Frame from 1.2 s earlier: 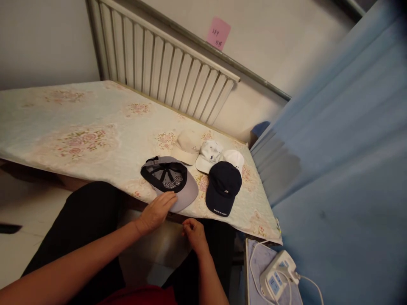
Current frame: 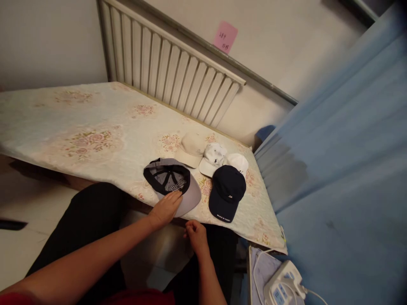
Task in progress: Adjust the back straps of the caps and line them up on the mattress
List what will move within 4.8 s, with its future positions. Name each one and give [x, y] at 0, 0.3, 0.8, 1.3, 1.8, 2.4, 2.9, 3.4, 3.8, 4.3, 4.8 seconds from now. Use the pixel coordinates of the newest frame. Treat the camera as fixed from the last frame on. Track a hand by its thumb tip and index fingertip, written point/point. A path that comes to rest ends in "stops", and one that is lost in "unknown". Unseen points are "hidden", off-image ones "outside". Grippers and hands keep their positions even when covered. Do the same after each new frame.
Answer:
gray baseball cap with white lettering: [172, 184] [172, 184] [172, 184] [172, 184] [172, 184] [172, 184] [172, 184] [174, 183] [179, 164] [178, 204] [181, 221]
left hand: [176, 204]/[183, 198] [171, 204]/[176, 198] [171, 204]/[175, 197] [166, 211]/[175, 198] [161, 204]/[176, 197] [162, 203]/[176, 197] [164, 202]/[176, 197] [170, 197]/[174, 198] [178, 169]/[178, 167] [171, 180]/[176, 182] [170, 209]/[182, 201]
right hand: [188, 227]/[185, 226] [188, 227]/[185, 226] [188, 228]/[185, 227] [187, 227]/[185, 227] [187, 227]/[184, 228] [187, 228]/[184, 227] [187, 228]/[184, 228] [187, 227]/[184, 228] [187, 226]/[185, 226] [198, 217]/[191, 215] [205, 213]/[199, 210]

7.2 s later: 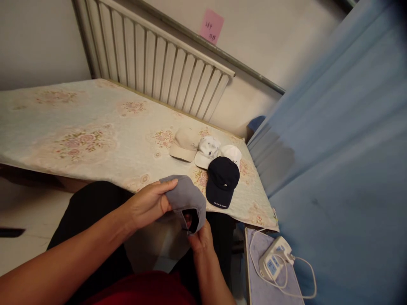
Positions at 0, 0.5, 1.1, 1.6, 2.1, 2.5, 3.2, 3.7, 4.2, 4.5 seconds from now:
gray baseball cap with white lettering: [185, 201] [185, 190] [186, 185] [187, 182] [186, 184] [187, 184] [185, 185] stops
left hand: [180, 184]/[188, 181] [171, 174]/[183, 171] [163, 180]/[173, 171] [166, 177]/[178, 173] [171, 182]/[182, 178] [167, 182]/[179, 177] [180, 185]/[182, 173] [175, 186]/[177, 172] [178, 186]/[180, 175] [186, 188]/[188, 184]
right hand: [194, 210]/[193, 209] [188, 216]/[187, 215] [217, 200]/[210, 193] [211, 196]/[204, 189] [210, 192]/[202, 184] [208, 194]/[202, 186] [197, 190]/[189, 182] [205, 191]/[201, 183] [199, 191]/[194, 182] [197, 191]/[190, 183]

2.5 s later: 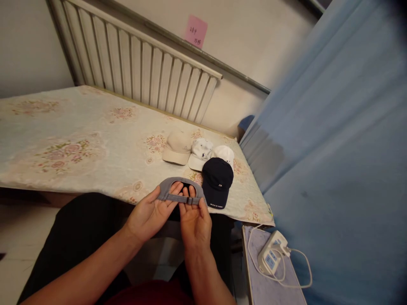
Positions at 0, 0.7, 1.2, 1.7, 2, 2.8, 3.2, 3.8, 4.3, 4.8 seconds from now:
gray baseball cap with white lettering: [181, 189] [178, 190] [178, 189] [176, 191] [178, 192] [176, 189] [176, 191] [173, 187] [164, 212] [163, 213]
left hand: [160, 188]/[172, 182] [173, 190]/[175, 178] [168, 191]/[170, 178] [171, 191]/[173, 180] [179, 192]/[181, 189] [170, 186]/[174, 176] [178, 190]/[182, 182] [171, 180]/[174, 170] [168, 177]/[174, 171] [159, 182]/[165, 173]
right hand: [202, 196]/[196, 189] [191, 194]/[182, 187] [199, 194]/[195, 186] [193, 195]/[188, 186] [191, 195]/[184, 187] [195, 194]/[191, 186] [192, 195]/[183, 186] [169, 235]/[152, 227] [186, 205]/[178, 205] [194, 197]/[189, 194]

